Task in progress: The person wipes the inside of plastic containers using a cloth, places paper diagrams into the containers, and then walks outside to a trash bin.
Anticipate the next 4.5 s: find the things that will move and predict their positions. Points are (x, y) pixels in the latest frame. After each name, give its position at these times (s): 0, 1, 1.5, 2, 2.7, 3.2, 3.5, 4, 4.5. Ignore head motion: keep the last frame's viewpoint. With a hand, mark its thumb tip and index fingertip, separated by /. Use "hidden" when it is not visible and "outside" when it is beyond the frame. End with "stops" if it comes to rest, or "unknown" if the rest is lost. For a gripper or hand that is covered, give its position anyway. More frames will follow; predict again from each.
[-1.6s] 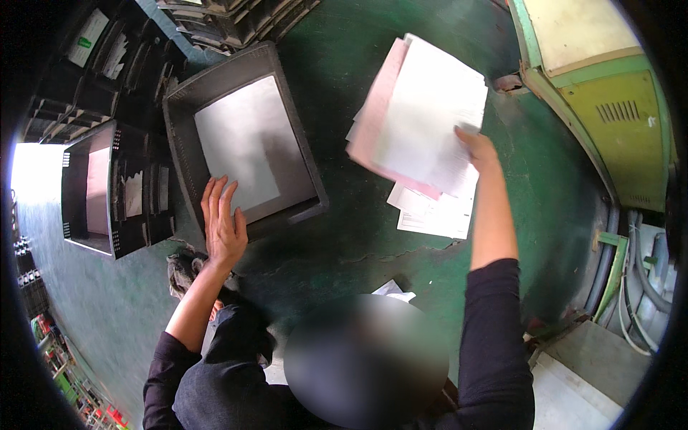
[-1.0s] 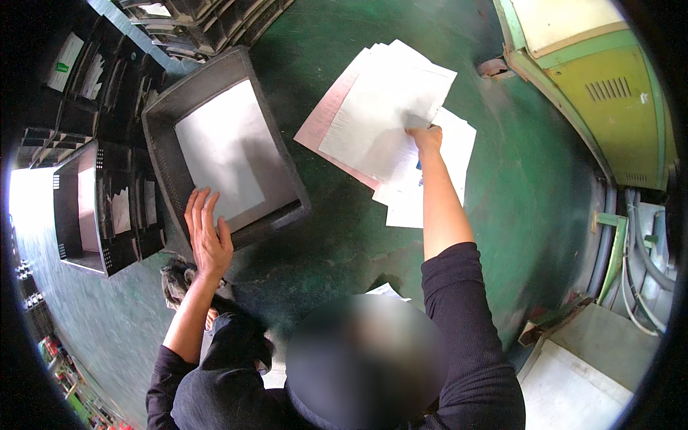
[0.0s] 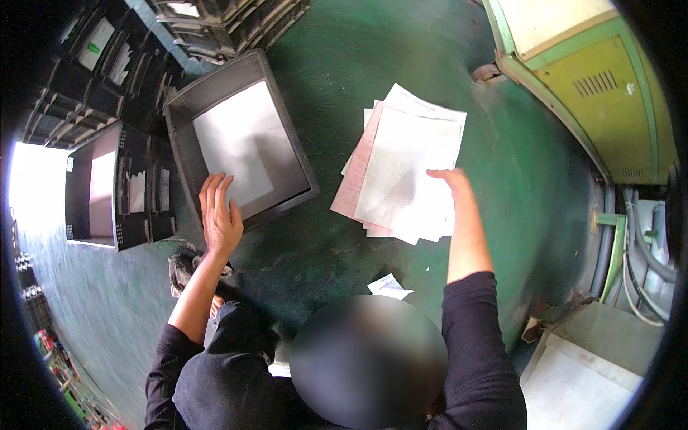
stack of white and pink paper sheets: (404, 167) (451, 171) (417, 215) (316, 151) (239, 155) stops
small white paper slips: (389, 287) (389, 287) (389, 287) (389, 287) (392, 290) (407, 292) (450, 302) outside hidden
gray cloth rag: (185, 269) (185, 269) (185, 269) (185, 269) (209, 275) (197, 314) (140, 360) hidden hidden
left hand: (228, 202)/(228, 178) (378, 218)/(372, 141) (367, 213)/(370, 191) (224, 149)/(219, 130) (190, 277)/(188, 263) (178, 322)/(179, 308) (105, 342)/(108, 328) unknown
right hand: (430, 172)/(443, 171) (452, 229)/(468, 201) (433, 231)/(451, 192) (381, 211)/(383, 197) (406, 289)/(415, 276) (412, 302)/(424, 292) (459, 312)/(472, 298) outside/(449, 390) unknown

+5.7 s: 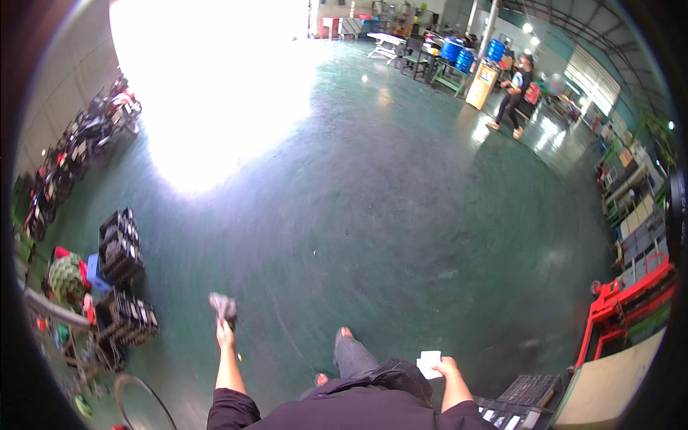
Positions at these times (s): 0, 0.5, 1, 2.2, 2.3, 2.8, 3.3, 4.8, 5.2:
small white paper slips: (430, 364) (379, 194) (358, 158) (315, 77) hidden hidden hidden (195, 53) (182, 57)
gray cloth rag: (224, 307) (235, 195) (250, 133) (249, 66) (247, 67) (238, 77) (217, 63) (189, 68) (173, 71)
left hand: (232, 319)/(230, 317) (233, 255)/(229, 259) (252, 140)/(250, 145) (250, 71)/(250, 75) (241, 72)/(240, 76) (238, 81)/(238, 83) (217, 67)/(217, 70) (185, 72)/(185, 74) (170, 74)/(169, 75)
right hand: (435, 369)/(442, 365) (384, 212)/(390, 210) (364, 181)/(371, 184) (326, 87)/(328, 88) (314, 87)/(315, 88) (280, 51)/(280, 50) (255, 57)/(254, 58) (197, 54)/(195, 55) (201, 58)/(201, 59)

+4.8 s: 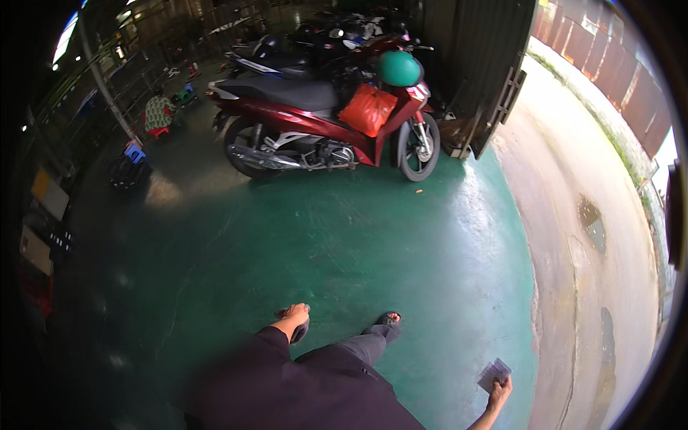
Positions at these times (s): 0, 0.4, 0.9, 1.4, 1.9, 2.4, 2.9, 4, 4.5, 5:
small white paper slips: (495, 375) (550, 285) (575, 208) (573, 142) (564, 118) (561, 105) (543, 86) (497, 50) (484, 43) (463, 28)
gray cloth rag: (297, 328) (430, 242) (534, 166) (568, 143) (559, 122) (558, 105) (539, 86) (495, 49) (466, 34) (462, 29)
left hand: (308, 306)/(304, 304) (434, 221)/(428, 219) (533, 154)/(536, 157) (570, 141)/(569, 143) (561, 119)/(559, 120) (559, 104)/(559, 105) (542, 86)/(541, 87) (495, 47)/(494, 47) (464, 29)/(463, 30) (459, 24)/(457, 25)
right hand: (488, 383)/(494, 373) (464, 391)/(465, 391) (576, 211)/(575, 210) (578, 142)/(579, 145) (566, 121)/(568, 118) (561, 104)/(561, 106) (545, 86)/(544, 87) (498, 50)/(498, 50) (485, 43)/(484, 42) (466, 29)/(464, 29)

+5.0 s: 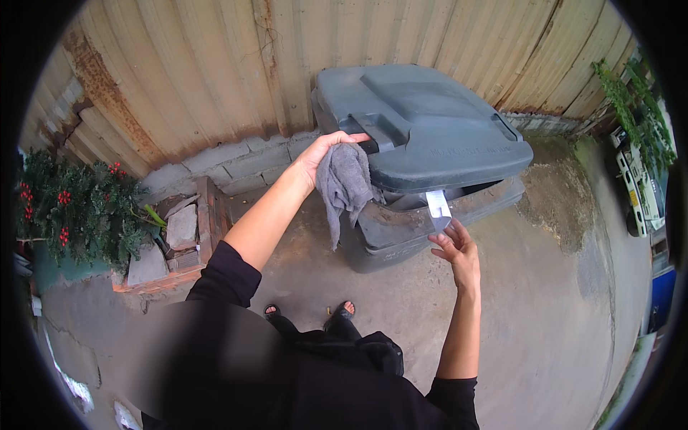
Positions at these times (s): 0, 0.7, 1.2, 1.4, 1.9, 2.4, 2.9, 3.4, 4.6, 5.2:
gray cloth rag: (344, 185) (197, 357) (192, 405) outside (124, 389) (69, 361) (60, 353) (54, 334) (43, 316) hidden
dark gray trash bin lid: (421, 120) (215, 235) hidden hidden hidden hidden hidden hidden hidden hidden
left hand: (351, 140)/(370, 140) (191, 340)/(193, 329) (195, 410)/(200, 414) outside (118, 392)/(124, 394) (67, 371)/(70, 373) unknown
right hand: (442, 240)/(446, 228) (203, 336)/(204, 333) (131, 340)/(132, 340) (98, 336)/(99, 336) (103, 301)/(104, 300) (81, 267)/(82, 268) (49, 292)/(50, 292) (59, 279)/(60, 279) (39, 268)/(39, 267) (33, 283)/(34, 282)

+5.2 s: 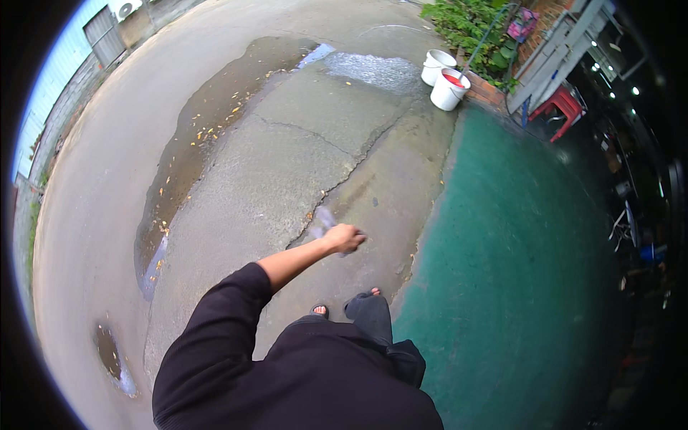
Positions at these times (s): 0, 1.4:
gray cloth rag: (331, 228) (429, 67)
left hand: (364, 240)/(359, 242) (430, 64)/(425, 67)
right hand: (403, 369)/(402, 368) (467, 116)/(467, 118)

